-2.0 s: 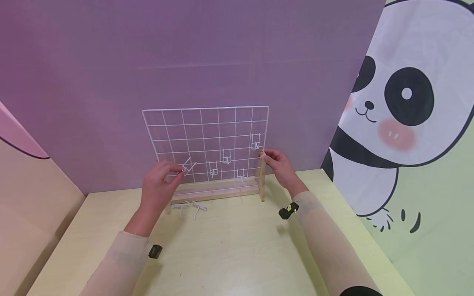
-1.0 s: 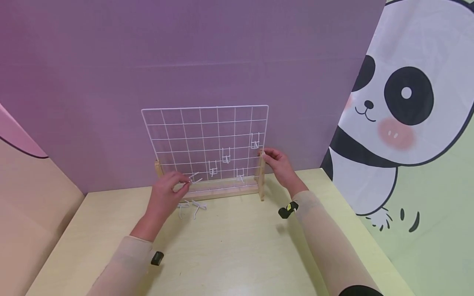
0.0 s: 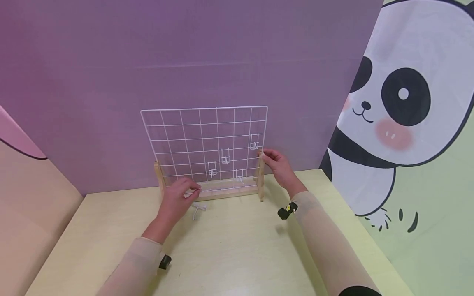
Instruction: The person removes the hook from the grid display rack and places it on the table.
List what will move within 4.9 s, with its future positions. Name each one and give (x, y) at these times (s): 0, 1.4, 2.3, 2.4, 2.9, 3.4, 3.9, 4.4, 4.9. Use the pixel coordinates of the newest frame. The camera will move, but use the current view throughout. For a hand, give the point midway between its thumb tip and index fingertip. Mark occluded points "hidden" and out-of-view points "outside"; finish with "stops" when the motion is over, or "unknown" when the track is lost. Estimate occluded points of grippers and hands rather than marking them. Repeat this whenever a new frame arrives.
white wire hook: (203, 189) (216, 194) (216, 198) (217, 198) (218, 201) stops
left hand: (194, 189) (208, 194) (208, 198) (208, 199) (208, 202) (209, 204) stops

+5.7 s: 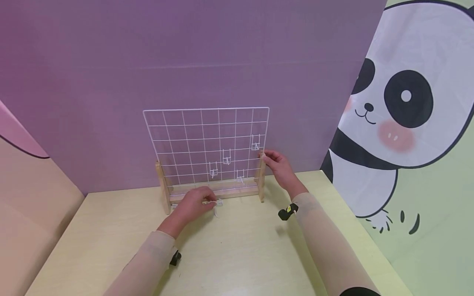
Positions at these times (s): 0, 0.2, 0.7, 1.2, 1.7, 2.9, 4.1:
left hand: (210, 202) (210, 199) (207, 185) (206, 179) (209, 177) (208, 175) (205, 173)

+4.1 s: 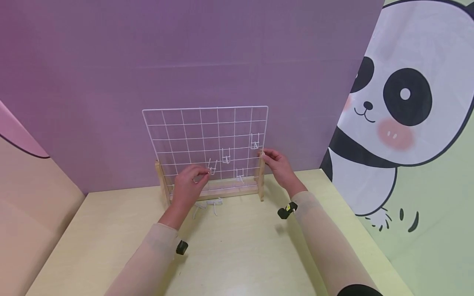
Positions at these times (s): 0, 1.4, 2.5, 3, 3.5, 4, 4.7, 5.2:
white wire hook: (213, 169) (222, 172) (227, 181) (229, 188) (231, 192) (232, 194) (233, 199) (234, 200)
left hand: (204, 173) (211, 177) (218, 184) (220, 189) (222, 193) (222, 194) (222, 198) (222, 200)

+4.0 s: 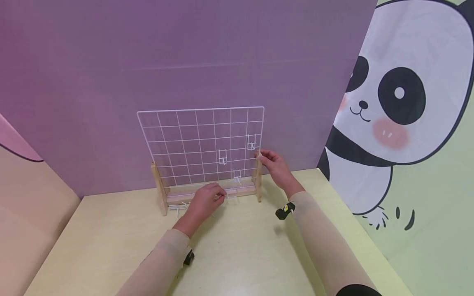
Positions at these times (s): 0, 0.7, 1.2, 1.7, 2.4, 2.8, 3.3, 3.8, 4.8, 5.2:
left hand: (219, 196) (219, 199) (220, 201) (223, 205) (222, 206) (222, 206) (222, 205) (220, 190) (218, 166) (220, 164)

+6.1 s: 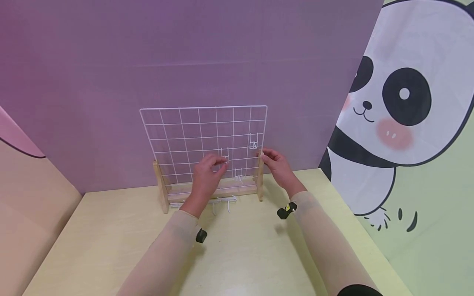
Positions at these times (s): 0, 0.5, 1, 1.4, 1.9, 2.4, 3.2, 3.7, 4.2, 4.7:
white wire hook: (225, 157) (226, 153) (227, 152) (229, 155) (233, 161) (239, 168) (244, 179) (248, 187) (247, 191) (246, 194)
left hand: (221, 163) (220, 157) (221, 157) (222, 158) (225, 164) (229, 170) (237, 182) (239, 187) (238, 191) (236, 193)

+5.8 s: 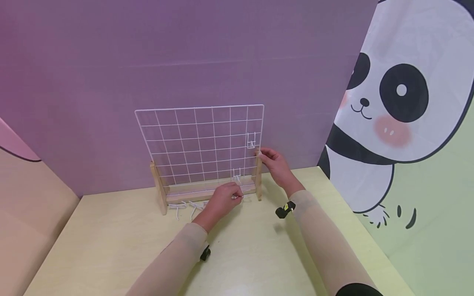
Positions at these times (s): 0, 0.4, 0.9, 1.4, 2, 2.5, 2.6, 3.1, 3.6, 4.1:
left hand: (235, 196) (235, 199) (238, 200) (237, 202) (237, 201) (233, 190) (232, 188) (234, 183) stops

